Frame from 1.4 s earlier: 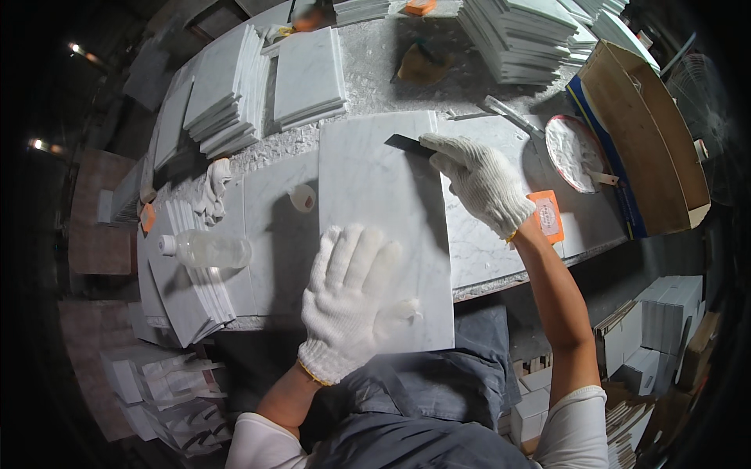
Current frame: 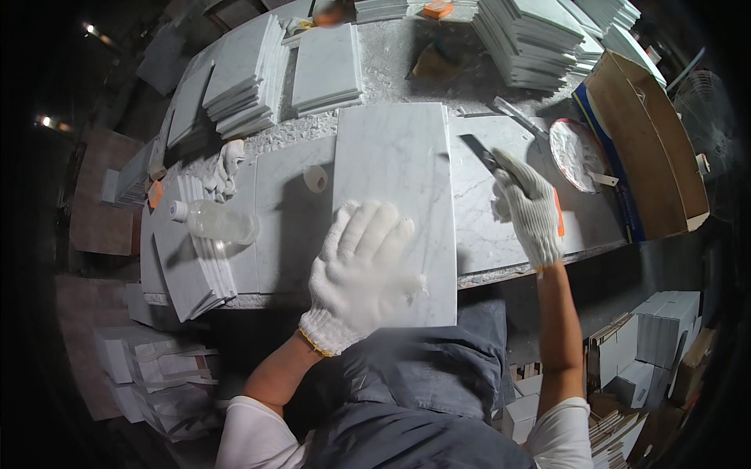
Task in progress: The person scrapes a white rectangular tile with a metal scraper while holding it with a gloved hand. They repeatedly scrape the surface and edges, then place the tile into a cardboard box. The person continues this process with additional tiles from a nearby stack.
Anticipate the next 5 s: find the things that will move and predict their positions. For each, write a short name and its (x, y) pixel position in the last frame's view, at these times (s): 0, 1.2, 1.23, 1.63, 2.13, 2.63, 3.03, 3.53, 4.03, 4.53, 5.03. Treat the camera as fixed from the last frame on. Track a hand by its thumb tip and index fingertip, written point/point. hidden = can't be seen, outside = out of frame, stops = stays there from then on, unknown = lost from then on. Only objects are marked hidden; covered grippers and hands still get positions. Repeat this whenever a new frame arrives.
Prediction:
metal scraper blade: (479, 151) hidden hidden (566, 166) (569, 169) (566, 167) (547, 162) (461, 160) (465, 156) (497, 155) (587, 171)
left hand: (418, 281)/(407, 220) (469, 201)/(482, 184) (468, 200)/(480, 184) (468, 184)/(454, 170) (442, 226)/(452, 204) (419, 314)/(437, 275) (427, 304)/(446, 266) (445, 310)/(455, 269) (445, 310)/(455, 268) (446, 311)/(455, 267) (389, 283)/(412, 264)
right hand: (492, 179)/(488, 157) (486, 196)/(495, 172) (485, 194)/(494, 171) (573, 186)/(576, 175) (576, 179)/(581, 174) (577, 177)/(574, 174) (565, 177)/(559, 170) (482, 172)/(476, 164) (485, 175)/(491, 152) (494, 185)/(483, 176) (593, 185)/(593, 173)

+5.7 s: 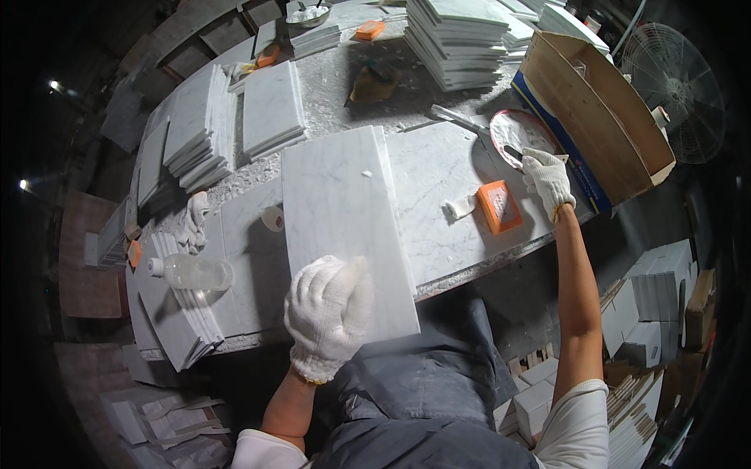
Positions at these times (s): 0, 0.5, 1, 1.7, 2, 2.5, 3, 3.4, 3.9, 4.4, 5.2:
metal scraper blade: (516, 155) (451, 156) (391, 173) (444, 169) (411, 174) (381, 182) (370, 173) (375, 175) (380, 194) (381, 196) (440, 241)
left hand: (360, 283)/(358, 266) (346, 295)/(361, 275) (350, 298)/(371, 279) (257, 265)/(266, 264) (255, 235)/(249, 235) (285, 220)/(258, 216) (286, 222)/(262, 217) (286, 223)/(263, 218) (284, 221)/(262, 218) (279, 221)/(260, 219) (266, 215)/(266, 220)
right hand: (525, 157)/(523, 151) (469, 161)/(462, 155) (407, 188)/(403, 162) (454, 189)/(444, 180) (421, 195)/(423, 172) (402, 203)/(394, 179) (391, 193)/(384, 171) (389, 198)/(382, 175) (399, 213)/(392, 192) (401, 221)/(395, 199) (450, 258)/(441, 236)

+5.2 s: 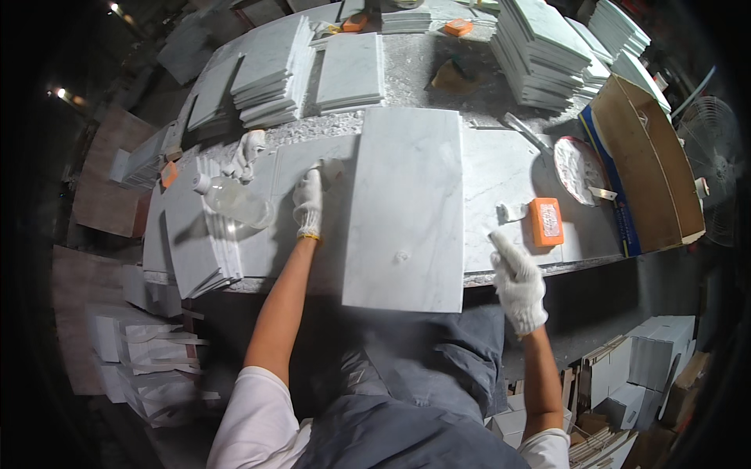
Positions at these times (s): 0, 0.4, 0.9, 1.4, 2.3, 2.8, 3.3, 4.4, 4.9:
metal scraper blade: (490, 236) (489, 231) (483, 205) (484, 205) (483, 205) (483, 205) (484, 205) (490, 210) (491, 210)
small white glue bottle: (331, 171) (331, 119) (402, 133) (415, 139) (417, 140) (413, 140) (415, 141) (304, 157) (310, 186)
left hand: (318, 170)/(316, 176) (342, 135)/(329, 118) (372, 145)/(396, 113) (382, 139)/(409, 118) (380, 142)/(406, 119) (375, 139)/(397, 119) (378, 141)/(407, 121) (312, 161)/(302, 159) (312, 193)/(299, 176)
right hand: (495, 254)/(493, 230) (487, 261)/(494, 235) (482, 231)/(489, 210) (482, 229)/(490, 207) (480, 229)/(487, 210) (480, 229)/(488, 210) (480, 230)/(489, 209) (487, 233)/(499, 206) (488, 227)/(501, 206)

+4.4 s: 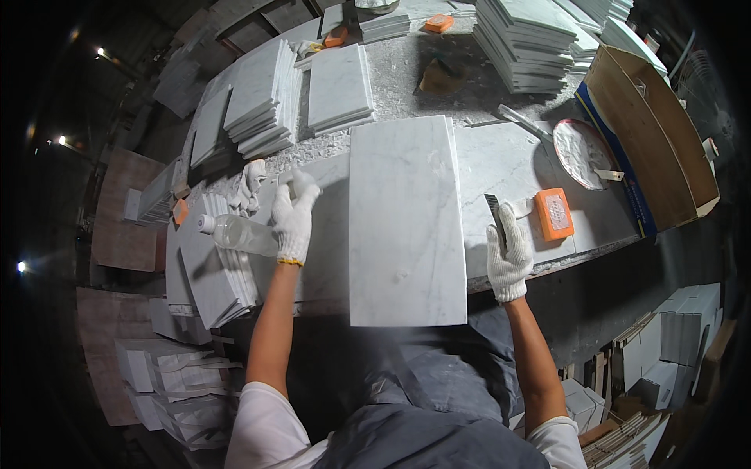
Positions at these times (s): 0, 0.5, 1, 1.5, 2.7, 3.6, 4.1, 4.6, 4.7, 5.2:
metal scraper blade: (494, 210) (495, 210) (494, 210) (492, 211) (489, 210) (494, 207) (446, 151) (429, 143) (427, 145) (425, 153)
small white glue bottle: (302, 183) (316, 208) stops
left hand: (311, 185)/(302, 184) (319, 214)/(304, 199) (347, 212)/(326, 182) (451, 190)/(436, 132) (418, 179)/(412, 126) (367, 121)/(351, 96) (421, 310)/(401, 256) (425, 302)/(405, 258) stops
right hand: (494, 233)/(502, 205) (495, 228)/(505, 205) (493, 232)/(505, 205) (489, 231)/(503, 206) (486, 232)/(499, 209) (497, 228)/(506, 207) (462, 168)/(461, 147) (451, 154)/(445, 137) (451, 160)/(443, 144) (450, 166)/(442, 151)

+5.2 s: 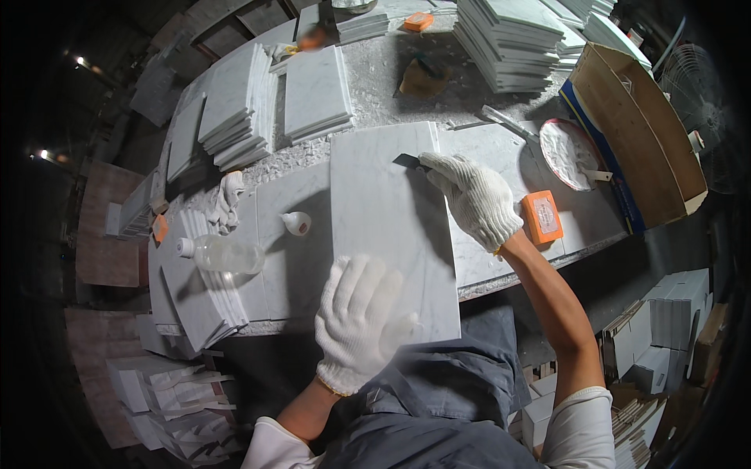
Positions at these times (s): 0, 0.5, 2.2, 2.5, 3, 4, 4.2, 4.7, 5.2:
metal scraper blade: (408, 162) (414, 146) (493, 250) (478, 264) (472, 261) (479, 261) (483, 265) (492, 273) (497, 266)
second metal scraper blade: (597, 175) (597, 175) (597, 175) (597, 175) (597, 175) (577, 167) (542, 259) (501, 255) (502, 242)
left hand: (413, 316)/(396, 274) (410, 310)/(393, 273) (491, 278)/(500, 276) (477, 270)/(483, 267) (478, 276)/(478, 269) (482, 281)/(481, 272) (485, 283)/(487, 283) (493, 286)/(496, 280) (496, 284)/(499, 281)
right hand: (436, 175)/(426, 159) (438, 153)/(430, 139) (512, 266)/(521, 234) (497, 286)/(496, 257) (582, 232)/(578, 226) (587, 187)/(585, 180) (553, 270)/(546, 261) (514, 272)/(516, 255) (511, 269)/(511, 250)

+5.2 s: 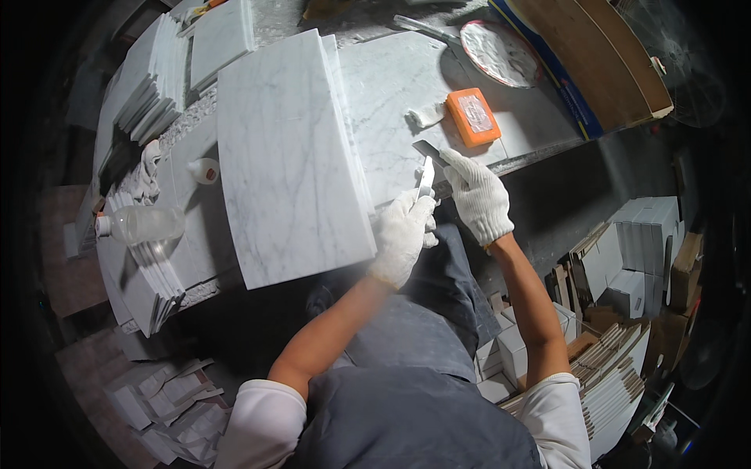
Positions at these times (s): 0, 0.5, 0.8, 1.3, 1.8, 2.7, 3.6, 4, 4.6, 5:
metal scraper blade: (427, 178) (421, 178) (422, 177) (422, 178) (424, 173) (418, 180) (412, 151) (405, 130) (409, 129) (414, 128)
second metal scraper blade: (429, 151) (417, 167) (422, 156) (430, 155) (421, 171) (426, 162) (468, 134) (618, 277) outside (655, 381)
left hand: (429, 198)/(433, 195) (425, 196)/(430, 193) (424, 195)/(430, 192) (424, 196)/(432, 195) (424, 196)/(429, 195) (420, 199)/(426, 197) (405, 163)/(405, 166) (400, 150)/(397, 153) (402, 145)/(397, 141) (403, 146)/(399, 138)
right hand: (445, 179)/(442, 159) (443, 182)/(436, 164) (440, 181)/(432, 164) (446, 180)/(435, 164) (442, 192)/(435, 173) (441, 188)/(436, 169) (478, 165)/(481, 133) (593, 294)/(599, 282) (637, 409)/(628, 412) (619, 335)/(614, 325)

